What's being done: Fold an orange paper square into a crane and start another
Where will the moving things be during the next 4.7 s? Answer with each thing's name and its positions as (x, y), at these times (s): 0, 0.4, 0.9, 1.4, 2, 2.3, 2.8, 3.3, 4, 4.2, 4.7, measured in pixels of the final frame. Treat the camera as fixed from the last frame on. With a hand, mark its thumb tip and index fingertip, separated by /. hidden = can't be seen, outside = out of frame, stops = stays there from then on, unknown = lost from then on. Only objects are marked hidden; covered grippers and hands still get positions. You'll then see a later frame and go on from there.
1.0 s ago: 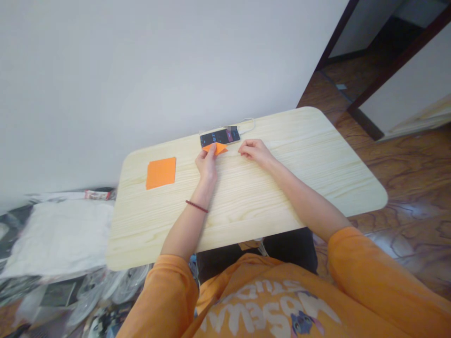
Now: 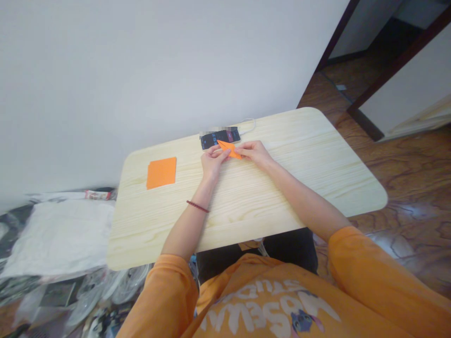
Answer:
right hand: (233, 150)/(234, 153) (233, 146)/(235, 155) (232, 152)/(233, 155) (231, 156)/(233, 157) (231, 156)/(233, 158) (231, 156)/(234, 158) (231, 156)/(234, 158) (230, 158)/(235, 157) (236, 156)/(238, 155) (234, 159)/(237, 158) (232, 160)/(236, 158)

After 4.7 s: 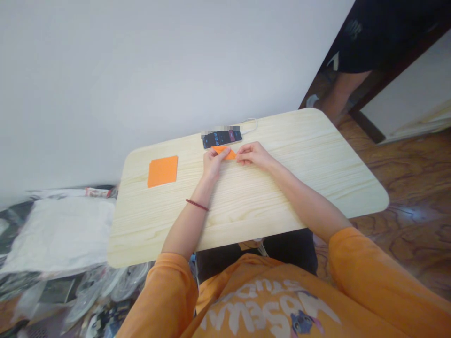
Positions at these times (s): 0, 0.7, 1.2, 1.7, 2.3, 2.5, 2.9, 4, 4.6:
left hand: (231, 148)/(229, 149) (222, 142)/(222, 148) (227, 144)/(228, 146) (233, 149)/(231, 150) (239, 151)/(236, 149) (238, 151)/(235, 149) (239, 151)/(236, 149) (235, 149)/(234, 148) (235, 149)/(233, 148)
right hand: (234, 160)/(237, 158) (236, 160)/(239, 158) (236, 156)/(240, 156) (238, 149)/(239, 148) (240, 147)/(239, 147) (240, 147)/(240, 147) (239, 148)/(240, 147) (239, 148)/(235, 149) (237, 147)/(239, 149)

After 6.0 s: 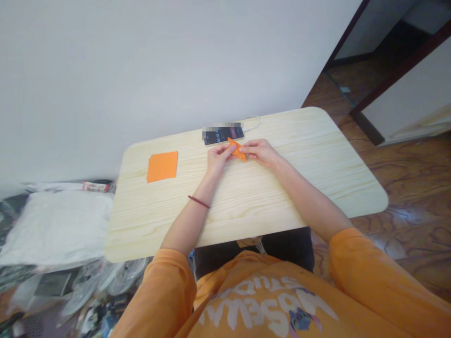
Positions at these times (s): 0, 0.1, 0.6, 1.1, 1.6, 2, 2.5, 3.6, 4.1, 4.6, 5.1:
folded orange origami paper: (237, 149) (237, 149) (236, 150) (236, 152) (235, 152) (236, 152) (233, 148) (233, 146) (232, 146) (233, 144) (239, 140)
right hand: (237, 151)/(240, 151) (237, 150)/(240, 150) (237, 150)/(240, 151) (236, 152)/(240, 151) (235, 152)/(239, 151) (239, 153)/(240, 150) (239, 149)/(238, 146) (237, 145)/(236, 143) (237, 144)/(235, 144) (240, 142)/(237, 141) (242, 139)/(241, 138)

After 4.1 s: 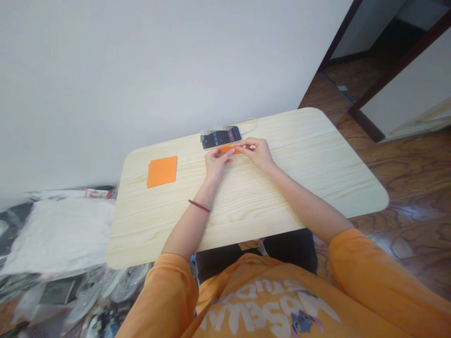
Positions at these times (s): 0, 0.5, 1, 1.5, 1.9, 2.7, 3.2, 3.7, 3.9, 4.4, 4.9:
folded orange origami paper: (230, 149) (231, 148) (237, 143) (234, 142) (236, 144) (236, 147) (237, 148) (237, 148) (236, 149) (232, 147) (232, 147)
right hand: (235, 147)/(233, 147) (238, 144)/(235, 144) (240, 142)/(239, 141) (238, 146)/(240, 138) (237, 148)/(240, 144) (236, 152)/(240, 146) (236, 154)/(241, 147) stops

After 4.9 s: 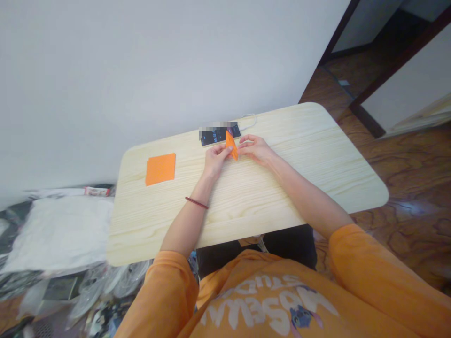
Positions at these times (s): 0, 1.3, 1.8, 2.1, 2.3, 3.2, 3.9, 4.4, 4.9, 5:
folded orange origami paper: (231, 144) (234, 148) (235, 149) (234, 147) (233, 147) (232, 146) (223, 141) (231, 146) (238, 150) (238, 151)
left hand: (234, 147)/(233, 147) (238, 149)/(235, 152) (240, 149)/(235, 152) (237, 148)/(234, 151) (237, 148)/(234, 150) (234, 147)/(231, 148) (225, 143)/(224, 145) (231, 145)/(228, 143) (235, 149)/(235, 150) (235, 150)/(235, 151)
right hand: (236, 153)/(241, 143) (236, 139)/(239, 146) (235, 144)/(239, 147) (233, 144)/(239, 147) (233, 145)/(239, 147) (234, 149)/(237, 149) (232, 151)/(235, 152) (236, 146)/(237, 147) stops

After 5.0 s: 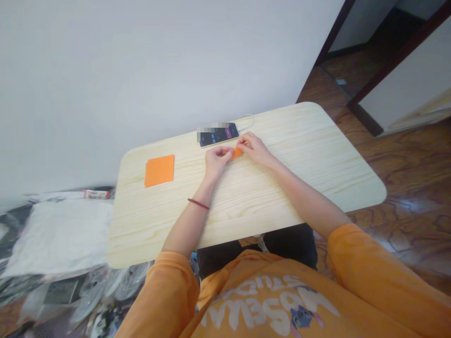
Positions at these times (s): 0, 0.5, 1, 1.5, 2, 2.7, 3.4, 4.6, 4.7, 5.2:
right hand: (238, 146)/(238, 148) (240, 144)/(241, 146) (238, 143)/(240, 135) (235, 144)/(239, 143) (237, 147)/(237, 147) (234, 146)/(235, 149) (232, 149)/(238, 146) stops

